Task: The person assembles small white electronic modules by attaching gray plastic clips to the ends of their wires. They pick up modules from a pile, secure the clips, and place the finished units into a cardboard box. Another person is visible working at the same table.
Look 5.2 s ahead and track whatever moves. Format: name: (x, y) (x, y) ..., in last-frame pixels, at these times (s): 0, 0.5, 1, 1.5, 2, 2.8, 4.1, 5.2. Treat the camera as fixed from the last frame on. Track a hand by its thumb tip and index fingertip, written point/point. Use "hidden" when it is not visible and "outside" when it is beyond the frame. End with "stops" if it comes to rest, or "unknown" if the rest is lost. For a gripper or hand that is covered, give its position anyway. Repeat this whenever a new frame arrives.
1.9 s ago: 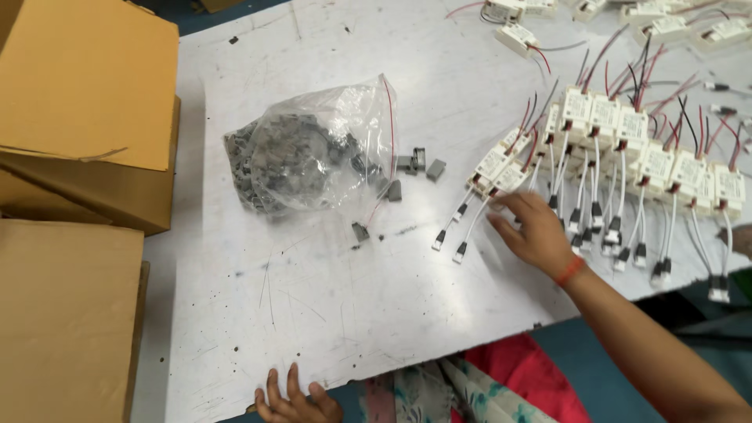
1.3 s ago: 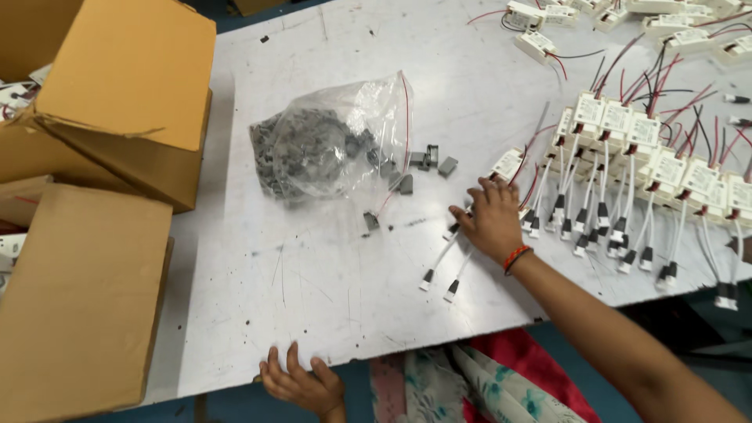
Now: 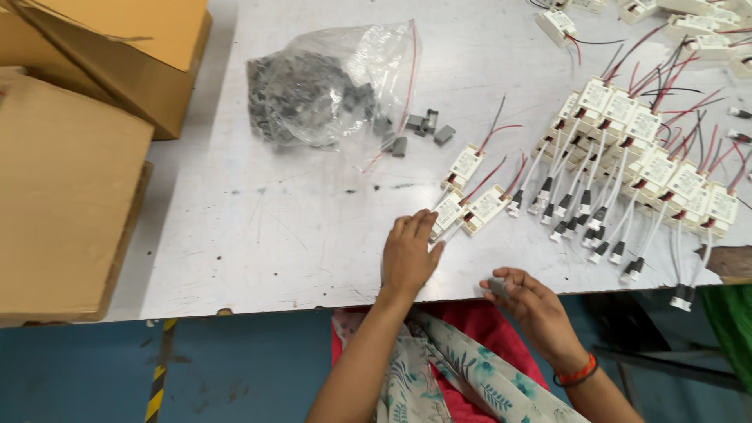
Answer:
white electronic module with wires: (447, 214) (448, 253) (444, 248) (446, 249) (441, 252) (443, 256) (443, 258) (440, 271)
gray plastic clip: (498, 286) (479, 270) (468, 272) (431, 275) (428, 258) (430, 262) (433, 264) (428, 276)
left hand: (441, 242)/(433, 213) (433, 277)/(427, 249) (441, 276)/(430, 254) (435, 286)/(430, 282) (419, 274)/(413, 254) (439, 274)/(421, 248) (440, 277)/(419, 254) (428, 287)/(421, 265)
right hand: (512, 282)/(494, 274) (480, 268)/(468, 258) (472, 282)/(468, 264) (440, 298)/(438, 276) (441, 273)/(429, 253) (439, 273)/(424, 256) (446, 277)/(430, 254) (441, 288)/(428, 260)

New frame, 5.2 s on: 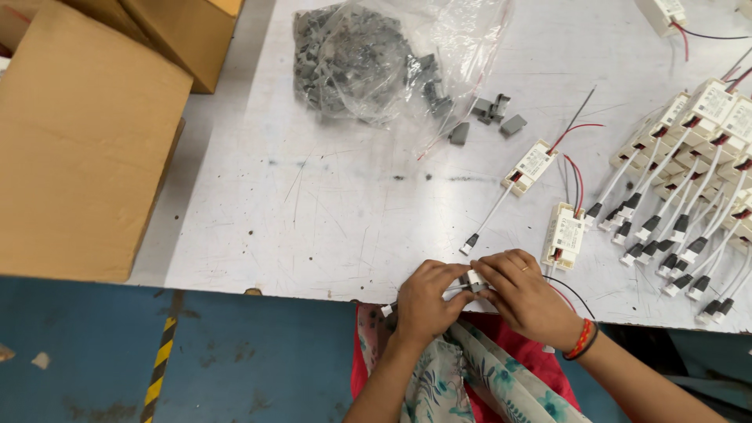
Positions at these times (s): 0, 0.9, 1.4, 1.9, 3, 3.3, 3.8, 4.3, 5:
white electronic module with wires: (489, 280) (487, 248) (492, 260) (486, 248) (475, 262) (477, 295) (478, 309) (477, 298) (466, 282)
gray plastic clip: (474, 282) (468, 260) (475, 265) (462, 270) hidden hidden hidden hidden (466, 250)
left hand: (469, 293)/(464, 268) (470, 278)/(455, 253) (477, 284)/(462, 252) (467, 271)/(456, 262) (473, 263)/(465, 250) (462, 251)/(473, 278) (462, 256)/(472, 266) (460, 243)/(470, 252) (454, 230)/(449, 247)
right hand: (485, 297)/(475, 265) (471, 281)/(457, 250) (488, 280)/(468, 249) (455, 257)/(466, 252) (489, 251)/(484, 256) (475, 252)/(482, 265) (465, 253)/(485, 270) (462, 237)/(484, 255) (491, 241)/(474, 236)

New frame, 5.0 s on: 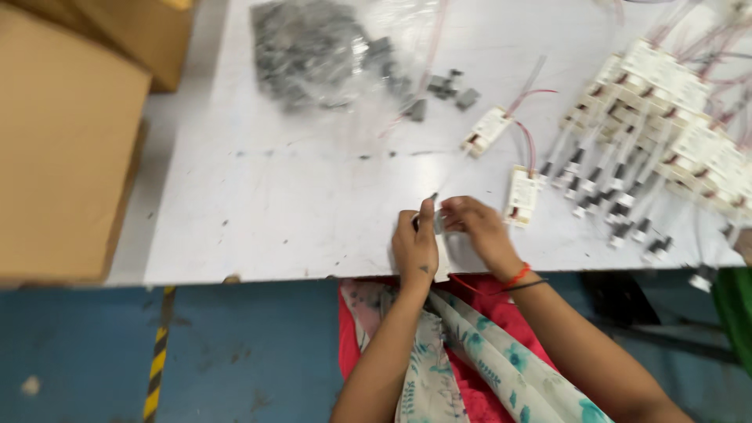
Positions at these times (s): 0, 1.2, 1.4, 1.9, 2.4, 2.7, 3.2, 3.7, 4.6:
white electronic module with wires: (442, 251) (403, 197) (400, 209) (409, 203) (392, 212) (391, 219) (416, 219) (411, 222) (437, 245)
gray plastic clip: (439, 222) (398, 188) hidden hidden hidden hidden hidden (415, 207) (453, 249)
left hand: (425, 203)/(423, 221) (387, 189)/(389, 195) (383, 206)/(390, 188) (410, 230)/(384, 198) (409, 234)/(376, 215) (414, 235)/(386, 214) (434, 230)/(407, 213) (440, 223)/(421, 209) (439, 252)/(428, 232)
right hand: (462, 210)/(446, 208) (391, 193)/(397, 184) (398, 189)/(401, 184) (402, 177)/(410, 191) (400, 178)/(404, 199) (399, 171)/(393, 198) (414, 182)/(412, 187) (426, 211)/(416, 201) (449, 249)/(438, 231)

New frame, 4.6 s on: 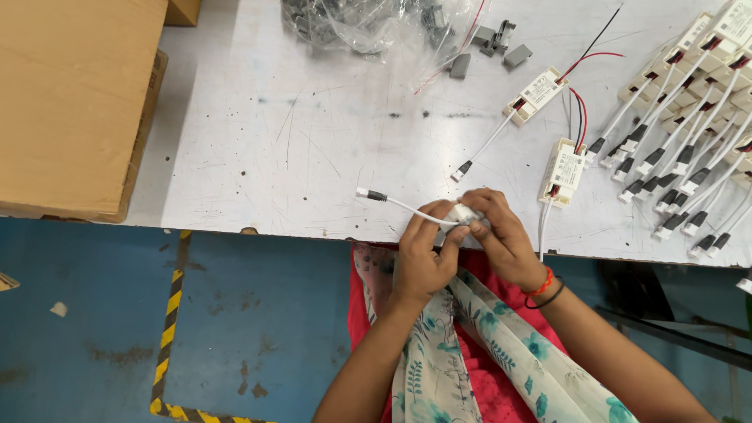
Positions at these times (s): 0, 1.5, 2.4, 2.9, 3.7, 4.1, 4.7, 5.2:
white electronic module with wires: (462, 219) (467, 196) (457, 211) (455, 212) (413, 176) (448, 190) (451, 187) (454, 187)
gray plastic clip: (477, 224) (471, 183) hidden hidden (387, 171) hidden hidden hidden
gray plastic clip: (517, 56) (517, 56) (517, 56) (517, 56) (516, 51) (515, 197) (508, 177) (500, 189)
left hand: (463, 227)/(454, 204) (471, 209)/(453, 187) (464, 219)/(451, 199) (465, 219)/(450, 197) (418, 206)/(402, 182) (470, 193)/(458, 160) (466, 192)/(452, 171) (467, 192)/(454, 171)
right hand: (473, 224)/(464, 203) (472, 152)/(464, 174) (488, 167)/(463, 190) (474, 156)/(467, 192) (501, 71)/(514, 40) (482, 201)/(508, 189) (505, 195)/(514, 160) (514, 189)/(513, 178)

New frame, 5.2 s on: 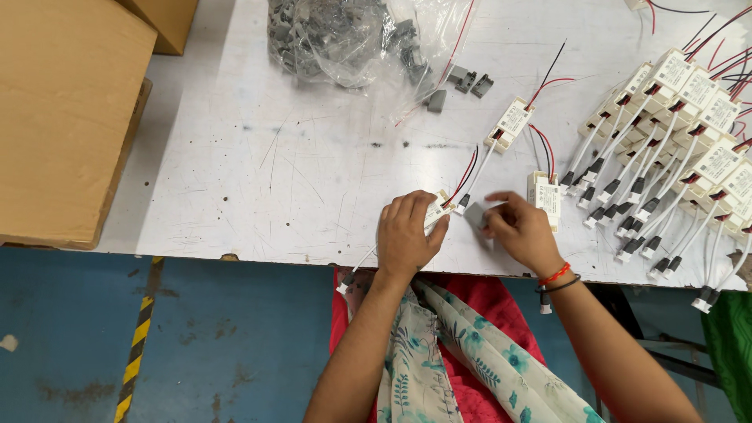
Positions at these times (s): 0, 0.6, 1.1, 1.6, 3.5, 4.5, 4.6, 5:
white electronic module with wires: (432, 213) (432, 213) (435, 218) (430, 224) hidden hidden (410, 209) (413, 232)
gray plastic clip: (476, 215) (477, 208) (452, 209) (452, 212) hidden hidden hidden hidden
left hand: (444, 217)/(432, 198) (443, 220)/(433, 197) (448, 230)/(437, 201) (442, 237)/(429, 213) unknown
right hand: (489, 215)/(488, 205) (492, 229)/(474, 214) (457, 229)/(456, 206) (454, 235)/(449, 218) (413, 214)/(406, 201) unknown

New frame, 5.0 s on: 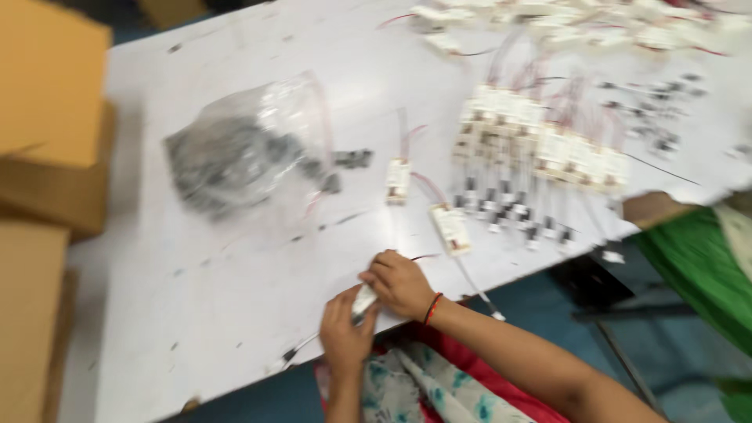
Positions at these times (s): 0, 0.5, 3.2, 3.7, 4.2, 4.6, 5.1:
white electronic module with wires: (365, 297) (368, 300) hidden outside hidden hidden hidden
left hand: (376, 305)/(358, 289) (381, 302)/(360, 290) outside outside outside (479, 357)/(496, 367) outside
right hand: (368, 276)/(369, 273) (357, 259)/(375, 277) unknown

